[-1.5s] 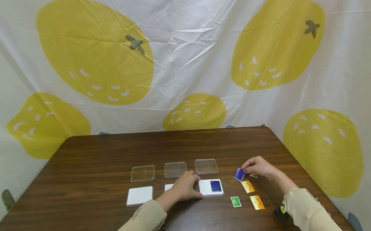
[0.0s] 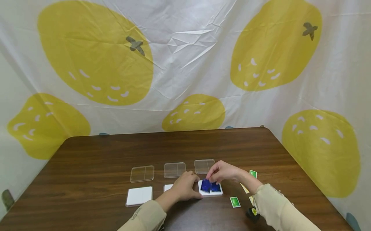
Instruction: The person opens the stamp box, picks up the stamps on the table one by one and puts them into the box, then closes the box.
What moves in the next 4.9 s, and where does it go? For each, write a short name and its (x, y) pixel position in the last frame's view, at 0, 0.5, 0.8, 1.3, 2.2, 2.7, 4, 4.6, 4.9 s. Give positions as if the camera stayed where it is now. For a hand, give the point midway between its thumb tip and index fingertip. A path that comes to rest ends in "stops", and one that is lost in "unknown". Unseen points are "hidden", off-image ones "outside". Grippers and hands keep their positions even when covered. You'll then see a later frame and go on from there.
left hand: (202, 185) (202, 185) (202, 185) (202, 186) (197, 181) (175, 185) (169, 188) (169, 189) unknown
right hand: (210, 177) (208, 176) (207, 176) (207, 177) (211, 174) (220, 178) (235, 196) stops

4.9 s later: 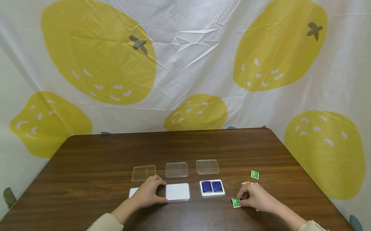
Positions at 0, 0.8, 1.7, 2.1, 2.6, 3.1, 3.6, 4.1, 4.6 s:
green stamp: (237, 203) (236, 201) (228, 194) (214, 187) (193, 186) (184, 190) stops
right hand: (236, 197) (237, 196) (231, 187) (218, 180) (198, 179) (189, 181) (189, 181) (190, 181) (202, 177)

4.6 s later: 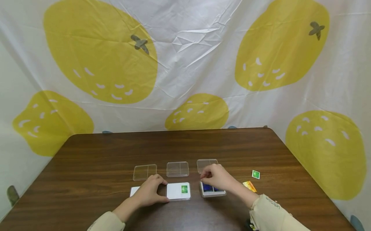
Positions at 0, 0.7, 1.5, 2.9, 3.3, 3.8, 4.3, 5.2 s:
green stamp: (256, 175) (256, 175) (256, 175) (255, 174) (255, 172) (253, 172) (245, 171) (208, 174)
right hand: (203, 177) (241, 170) (258, 169) (256, 170) (256, 168) (254, 167) (247, 165) (213, 168)

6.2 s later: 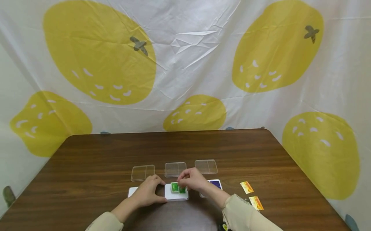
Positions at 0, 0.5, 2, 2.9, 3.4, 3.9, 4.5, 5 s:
left hand: (170, 188) (170, 188) (168, 187) (139, 192) stops
right hand: (180, 179) (177, 183) (181, 179) (218, 176) (231, 174) (244, 175) (244, 180) (243, 180)

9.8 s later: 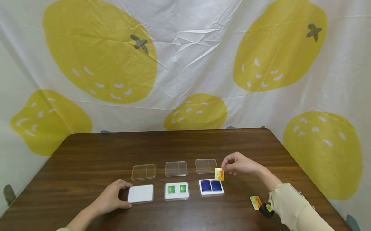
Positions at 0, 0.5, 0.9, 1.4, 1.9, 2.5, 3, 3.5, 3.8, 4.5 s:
orange and yellow stamp: (219, 174) (194, 178) (175, 183) (154, 189) (149, 192) stops
right hand: (223, 166) (198, 170) (181, 174) (161, 180) (156, 182) (156, 182) (156, 182) (157, 181) (167, 181) (230, 183)

